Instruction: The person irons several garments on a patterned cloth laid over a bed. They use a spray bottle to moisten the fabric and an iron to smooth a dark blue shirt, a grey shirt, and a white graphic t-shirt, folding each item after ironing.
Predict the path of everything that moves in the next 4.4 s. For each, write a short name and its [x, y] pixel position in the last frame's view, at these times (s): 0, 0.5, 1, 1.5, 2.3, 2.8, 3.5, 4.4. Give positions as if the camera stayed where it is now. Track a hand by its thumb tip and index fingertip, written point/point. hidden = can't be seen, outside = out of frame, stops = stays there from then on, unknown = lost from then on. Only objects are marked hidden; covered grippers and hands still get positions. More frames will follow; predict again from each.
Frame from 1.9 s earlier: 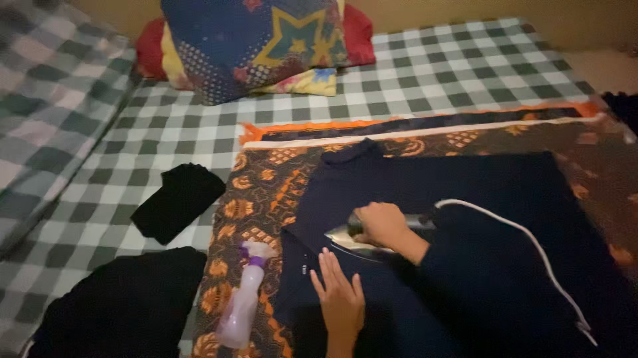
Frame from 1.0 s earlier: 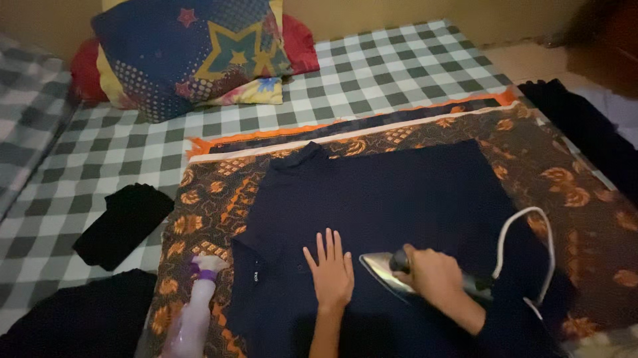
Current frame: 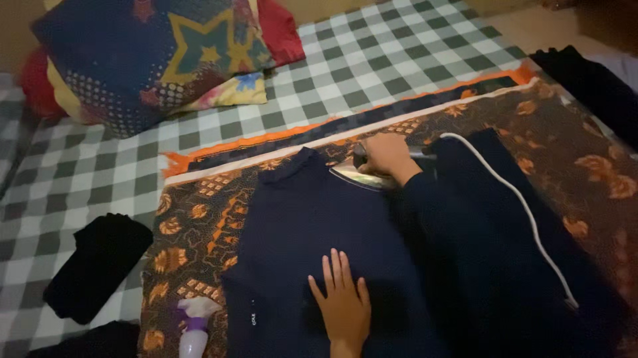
electric iron with white cord: [377, 169] [494, 160] [413, 264] [559, 208] [564, 270] [425, 234] [580, 168] [623, 172]
dark blue shirt: [384, 254] [397, 251] [409, 274] [403, 272] [399, 286] [407, 269] [392, 250] [404, 266]
left hand: [359, 277]/[340, 254] [358, 276]/[339, 251] [355, 277]/[334, 253] [359, 278]/[338, 256] [357, 280]/[336, 256] [356, 279]/[335, 255] [351, 280]/[329, 251] [244, 235]/[237, 238]
right hand: [361, 172]/[367, 150] [470, 157]/[491, 138] [393, 255]/[401, 241] [536, 192]/[565, 188] [534, 246]/[547, 232] [400, 218]/[413, 206] [553, 149]/[586, 147] [528, 168]/[529, 167]

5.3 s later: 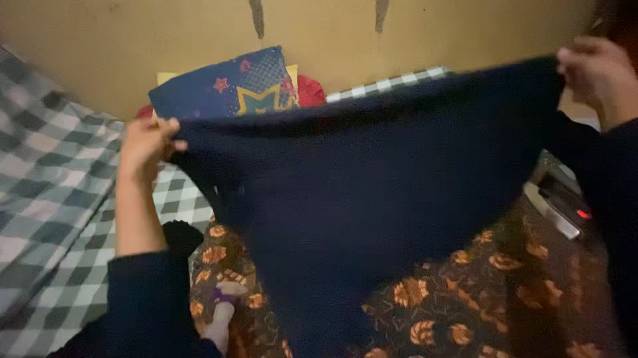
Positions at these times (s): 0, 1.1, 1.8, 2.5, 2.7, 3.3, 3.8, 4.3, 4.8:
dark blue shirt: [364, 184] [368, 240] [374, 273] [380, 273] [378, 275] [382, 266] [392, 264] [388, 264] [394, 274]
left hand: [175, 123]/[176, 127] [268, 289]/[256, 293] outside [278, 303]/[272, 309] [319, 302]/[321, 295] [299, 339]/[286, 311] [320, 330]/[322, 320] [288, 315]/[277, 309] [294, 313]/[283, 305]
right hand: [560, 55]/[578, 43] [499, 224]/[527, 206] [524, 270]/[527, 240] [469, 256]/[473, 251] [432, 270]/[437, 261] [502, 270]/[509, 245] [346, 273]/[358, 263] [355, 302]/[347, 281] [348, 299]/[352, 282]

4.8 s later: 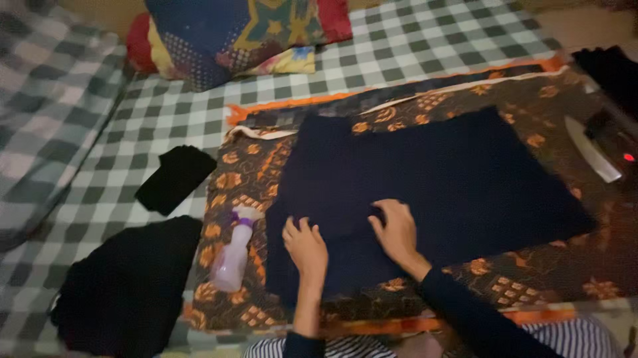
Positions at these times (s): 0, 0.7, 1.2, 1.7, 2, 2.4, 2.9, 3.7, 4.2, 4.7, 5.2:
electric iron with white cord: [603, 146] [603, 146] [603, 146] [603, 146] [603, 146] [590, 151] [479, 183] [453, 157] [413, 161] [392, 151] [375, 135]
dark blue shirt: [419, 197] [392, 189] [381, 176] [403, 167] [405, 188] [404, 191] [392, 193] [378, 184] [398, 202] [389, 179] [388, 184]
left hand: [314, 228]/[304, 221] [292, 154]/[277, 145] [286, 126]/[280, 131] [376, 166]/[376, 143] [315, 171]/[308, 151] [320, 208]/[303, 193] [321, 207]/[303, 191] [317, 200]/[299, 186] [311, 204]/[295, 191] [277, 199]/[265, 191] [271, 202]/[263, 196]
right hand: [370, 218]/[375, 202] [503, 129]/[510, 125] [470, 102]/[486, 104] [403, 167]/[404, 140] [540, 134]/[558, 109] [583, 128]/[611, 117] [459, 186]/[472, 167] [444, 153]/[449, 141] [395, 164]/[408, 147] [377, 151]/[384, 137] [357, 137]/[368, 115]

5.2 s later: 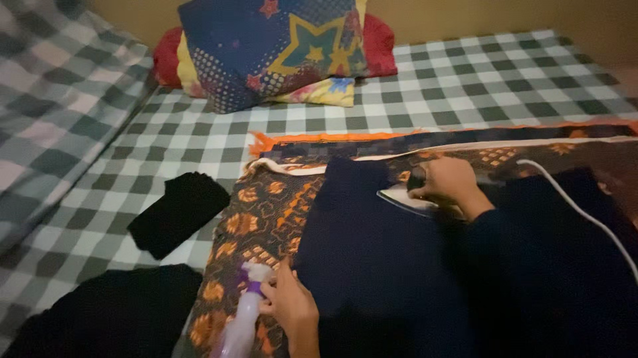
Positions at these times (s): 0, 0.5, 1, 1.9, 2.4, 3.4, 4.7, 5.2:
electric iron with white cord: [431, 197] [458, 253] [371, 219] [392, 238] [363, 258] [353, 264] [497, 189] [522, 228]
dark blue shirt: [454, 268] [462, 284] [441, 267] [441, 268] [442, 272] [468, 275] [464, 264] [455, 257]
left hand: [295, 271]/[285, 261] [288, 277]/[283, 267] [289, 279]/[277, 263] [292, 285]/[269, 254] [284, 277]/[264, 254] [316, 267]/[311, 250] [433, 241]/[407, 217] [427, 239]/[405, 217]
right hand: [410, 198]/[424, 171] [433, 272]/[446, 252] [343, 229]/[356, 206] [353, 238]/[372, 220] [335, 269]/[345, 243] [340, 277]/[345, 253] [487, 187]/[502, 167] [507, 205]/[538, 197]

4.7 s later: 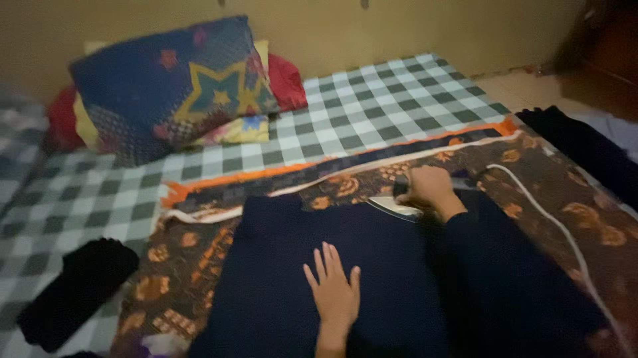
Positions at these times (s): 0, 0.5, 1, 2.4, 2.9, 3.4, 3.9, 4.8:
electric iron with white cord: [417, 200] [442, 226] [480, 222] [519, 201] [595, 200] [604, 212] stops
dark blue shirt: [389, 283] [380, 278] [370, 278] [386, 274] [385, 277] [368, 280] [389, 291] [417, 346]
left hand: [356, 267]/[330, 246] [352, 265]/[329, 246] [352, 265]/[328, 245] [348, 272]/[329, 254] [257, 216]/[250, 220] [242, 224]/[240, 220] [233, 270]/[237, 267] outside
right hand: [397, 203]/[407, 183] [417, 217]/[441, 205] [461, 228]/[468, 208] [486, 189]/[500, 180] [551, 186]/[592, 158] [456, 183]/[462, 182] [504, 190]/[512, 172] [536, 224]/[557, 212]

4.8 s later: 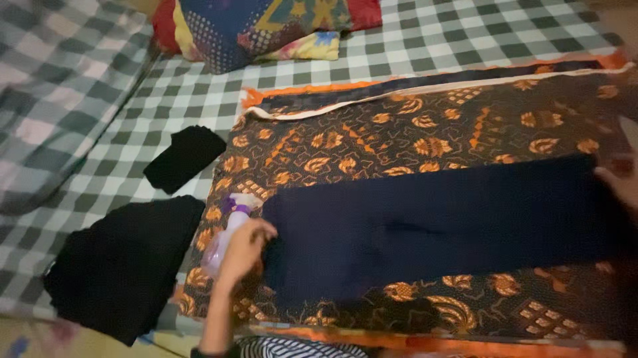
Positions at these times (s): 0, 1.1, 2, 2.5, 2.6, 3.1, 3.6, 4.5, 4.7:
dark blue shirt: [429, 227] [423, 219] [417, 213] [422, 223] [423, 221] [429, 226] [431, 219] [424, 217] [422, 214]
left hand: [262, 235]/[273, 234] [382, 207]/[380, 181] [380, 223]/[402, 209] [425, 209]/[420, 204] [435, 229]/[437, 187] [299, 197]/[296, 178] [328, 209]/[343, 196] [309, 220]/[295, 207] [326, 210]/[317, 188]
right hand: [585, 157]/[613, 148] [401, 200]/[410, 170] [583, 216]/[566, 203] [515, 193]/[504, 178] [452, 198]/[454, 174] [545, 179]/[562, 154] [413, 252]/[386, 244] [368, 198]/[373, 178] [352, 203]/[353, 184]

